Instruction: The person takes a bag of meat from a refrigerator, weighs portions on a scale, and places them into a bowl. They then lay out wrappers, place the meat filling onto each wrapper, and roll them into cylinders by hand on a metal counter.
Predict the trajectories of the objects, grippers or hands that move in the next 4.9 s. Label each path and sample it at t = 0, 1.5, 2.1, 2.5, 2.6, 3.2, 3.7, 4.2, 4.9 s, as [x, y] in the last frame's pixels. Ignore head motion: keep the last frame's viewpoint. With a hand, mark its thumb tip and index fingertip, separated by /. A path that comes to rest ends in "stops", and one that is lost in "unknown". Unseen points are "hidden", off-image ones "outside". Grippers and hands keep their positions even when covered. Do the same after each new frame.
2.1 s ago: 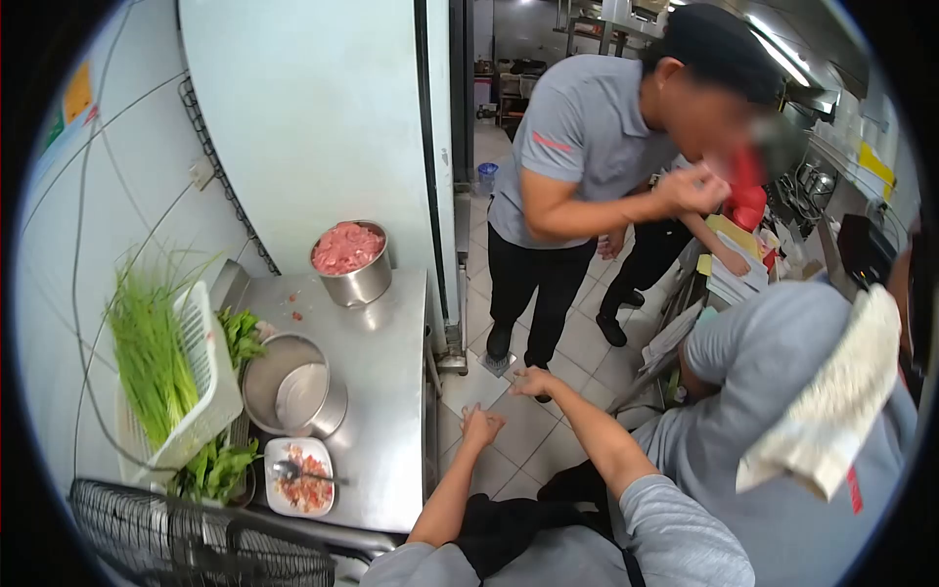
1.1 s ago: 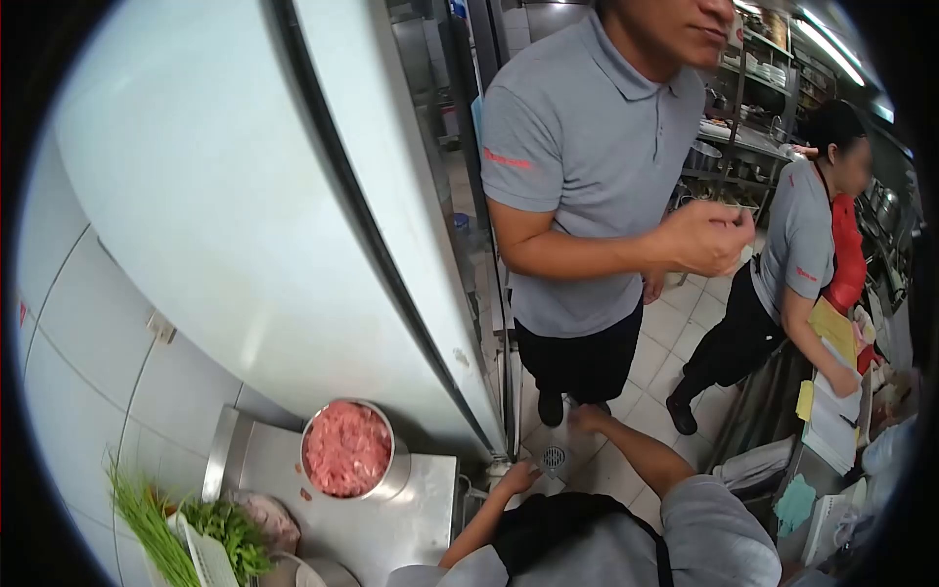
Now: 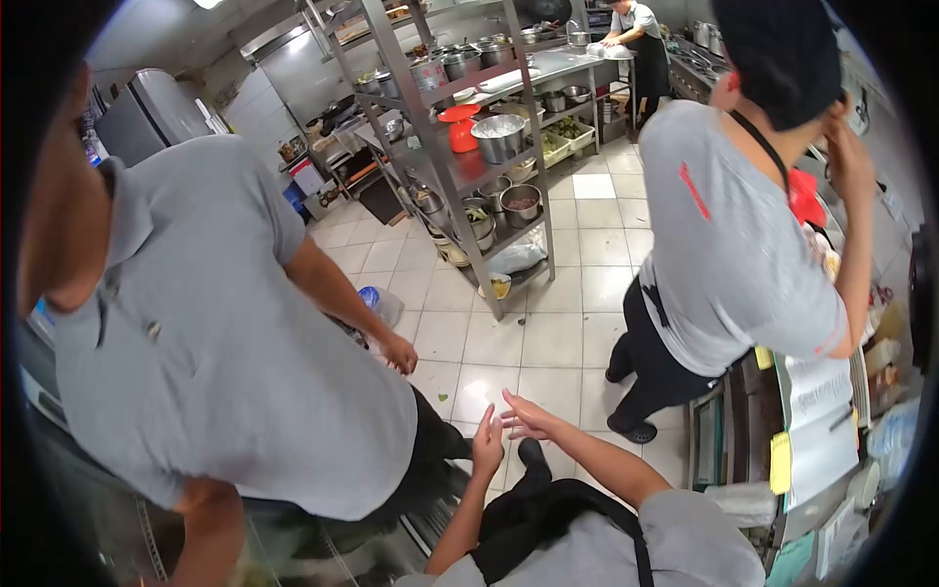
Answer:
blue freezer door: hidden [89, 249] [118, 182] [166, 123] [170, 126] [106, 198] [108, 236] hidden hidden
right hand: [505, 391]/[500, 405] [442, 279]/[445, 280] [174, 228]/[168, 213] [230, 151]/[228, 136] [230, 155]/[228, 138] [177, 269]/[164, 260] [470, 291]/[475, 289] [411, 242]/[413, 244] [365, 199]/[368, 200]

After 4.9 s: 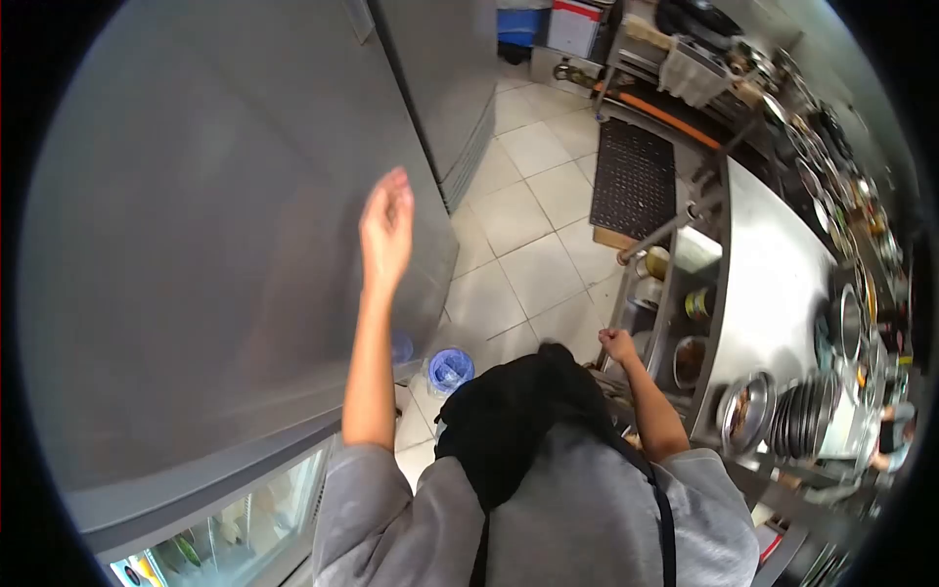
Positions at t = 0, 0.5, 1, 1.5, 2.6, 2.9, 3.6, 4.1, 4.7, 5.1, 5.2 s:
gray refrigerator door: [227, 235] [264, 166] [367, 316] [473, 419] [489, 425] [497, 421] [243, 135] [221, 269] stops
plastic bag of meat: hidden hidden hidden [394, 270] [398, 259] [413, 266] [518, 174] [527, 276] [528, 500] [453, 576] outside
left hand: [407, 192]/[399, 175] outside/[344, 9] [524, 144]/[507, 178] [683, 355]/[692, 378] [661, 376]/[672, 393] [688, 369]/[697, 388] [478, 40]/[471, 76] [595, 309]/[596, 344] [524, 479]/[513, 475] [449, 577]/[442, 570] outside/[431, 583]
right hand: [597, 333]/[598, 332] [578, 176]/[577, 178] [496, 175]/[500, 175] [428, 247]/[427, 249] [399, 254]/[393, 250] [426, 268]/[420, 270] [518, 193]/[515, 207] [511, 283]/[498, 298] [499, 521]/[481, 524] outside outside

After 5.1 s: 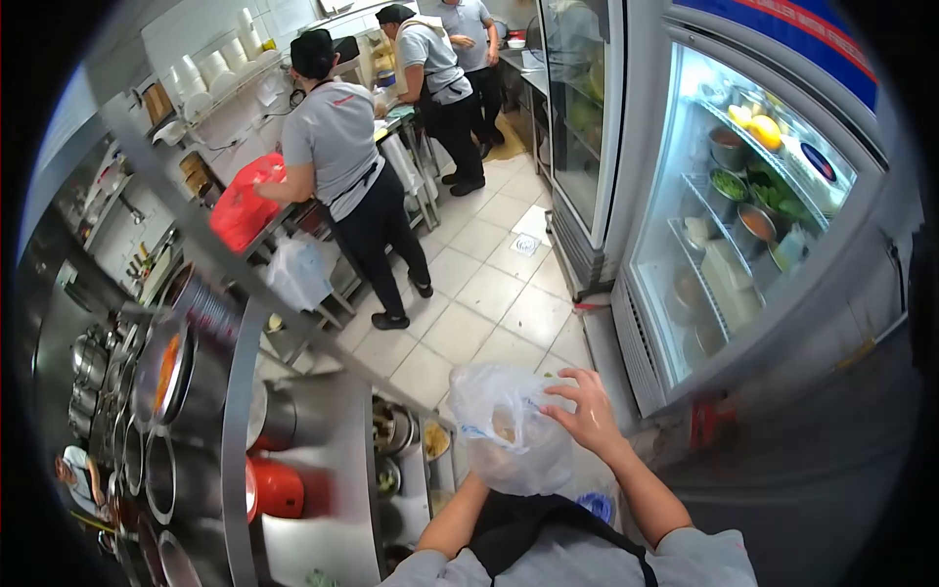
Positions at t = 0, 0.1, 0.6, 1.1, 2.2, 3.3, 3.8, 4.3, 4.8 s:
plastic bag of meat: [509, 426] [506, 390] [490, 237] [484, 159] [499, 66] [512, 32] [526, 34] [531, 39] [535, 43]
left hand: [509, 415]/[516, 409] [505, 380]/[512, 376] [488, 243]/[494, 247] [482, 162]/[485, 166] [502, 73]/[504, 75] [510, 34]/[508, 29] [532, 34]/[532, 33] [530, 39]/[534, 38] [538, 44]/[540, 44]
right hand: [546, 407]/[552, 383] [542, 344]/[547, 334] [627, 400]/[635, 408] [532, 169]/[534, 172] [504, 66]/[505, 67] [517, 37]/[519, 38] [526, 38]/[531, 38] [532, 46]/[537, 46] [540, 46]/[542, 46]

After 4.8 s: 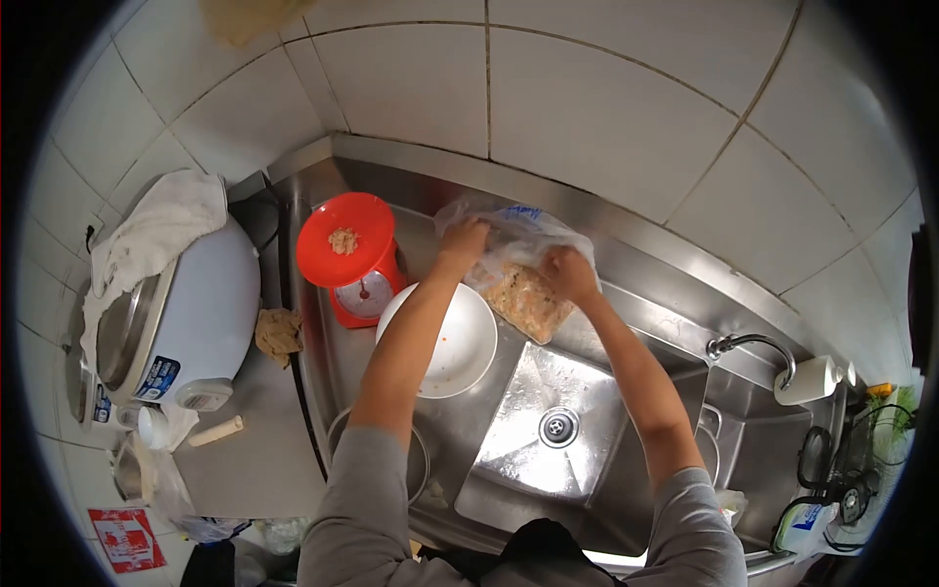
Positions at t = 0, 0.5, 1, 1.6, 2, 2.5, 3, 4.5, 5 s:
plastic bag of meat: [521, 269] [522, 270] [528, 269] [524, 266] [528, 265] [531, 268] [532, 266] [521, 248] [513, 255]
left hand: [487, 233]/[486, 225] [500, 235]/[507, 219] [531, 251]/[517, 250] [516, 293]/[503, 294] [526, 285]/[515, 280] [535, 316]/[527, 294] [563, 295]/[557, 294] [532, 264]/[538, 273] [514, 281]/[521, 275]
right hand: [543, 262]/[547, 255] [554, 258]/[560, 253] [549, 268]/[548, 265] [552, 288]/[566, 288] [560, 274]/[573, 273] [605, 249]/[614, 238] [572, 305]/[573, 300] [583, 250]/[585, 249] [550, 279]/[559, 275]

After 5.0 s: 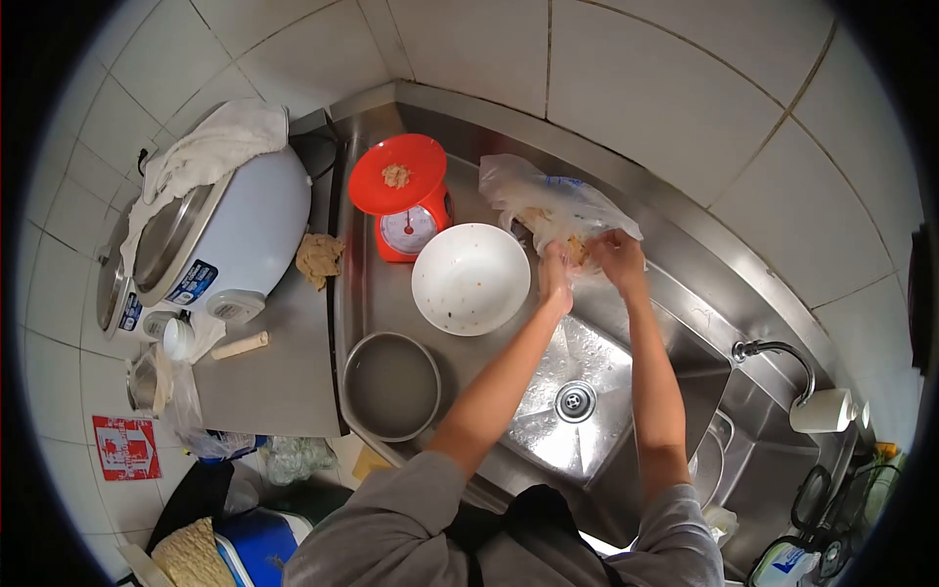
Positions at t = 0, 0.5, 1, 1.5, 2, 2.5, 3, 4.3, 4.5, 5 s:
plastic bag of meat: [558, 213] [536, 212] [537, 221] [536, 218] [523, 207] [528, 212] [526, 212] [519, 223] [482, 239] [482, 239]
chunk of meat filling: hidden hidden hidden hidden hidden hidden hidden [580, 266] [504, 181] [397, 155]
left hand: [555, 237]/[563, 234] [532, 255]/[545, 250] [557, 301]/[557, 287] [580, 237]/[584, 232] [575, 232]/[580, 232] [565, 239]/[578, 236] [564, 244]/[576, 241] [549, 222]/[568, 205] [443, 229]/[454, 203] [264, 409]/[260, 384]
right hand: [590, 241]/[600, 239] [586, 233]/[589, 233] [567, 278]/[563, 265] [555, 291]/[548, 261] [562, 265]/[573, 236] [560, 270]/[561, 252] [554, 257]/[558, 258] [555, 263]/[566, 254] [467, 197]/[483, 187] [371, 154]/[383, 162]

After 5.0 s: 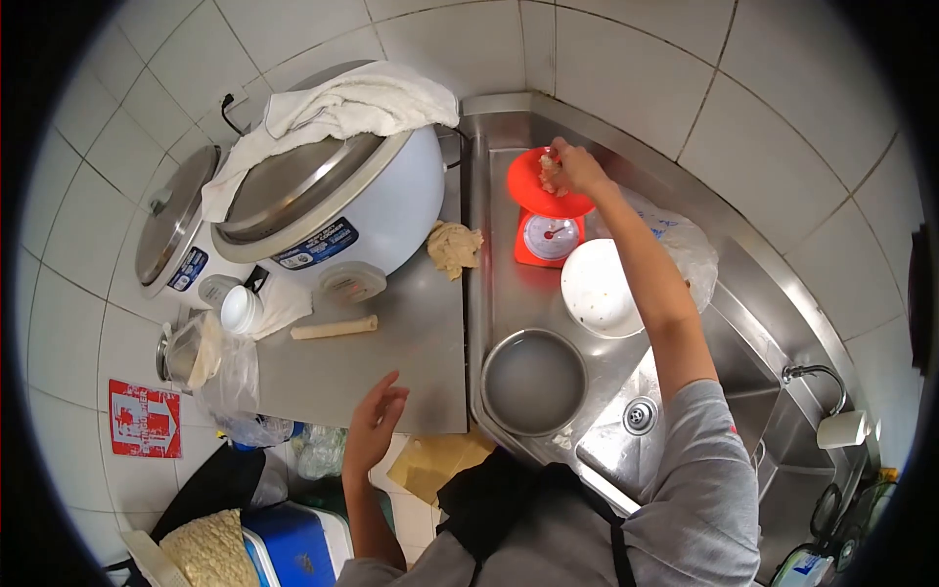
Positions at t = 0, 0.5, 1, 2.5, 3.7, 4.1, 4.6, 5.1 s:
small piece of meat filling: hidden hidden hidden hidden hidden [670, 288] [563, 167] [568, 172]
left hand: [404, 400]/[400, 371] [380, 433]/[372, 409] [389, 439]/[384, 415] [389, 471]/[381, 450] [389, 464]/[381, 444] [359, 458]/[351, 438] [343, 455]/[334, 435] [338, 463]/[332, 447]
right hand: [545, 157]/[551, 168] [546, 160]/[548, 156] [616, 192]/[626, 193] [662, 286]/[666, 280] [665, 272]/[664, 276] [671, 282]/[674, 283] [559, 162]/[561, 158] [559, 168]/[564, 164]

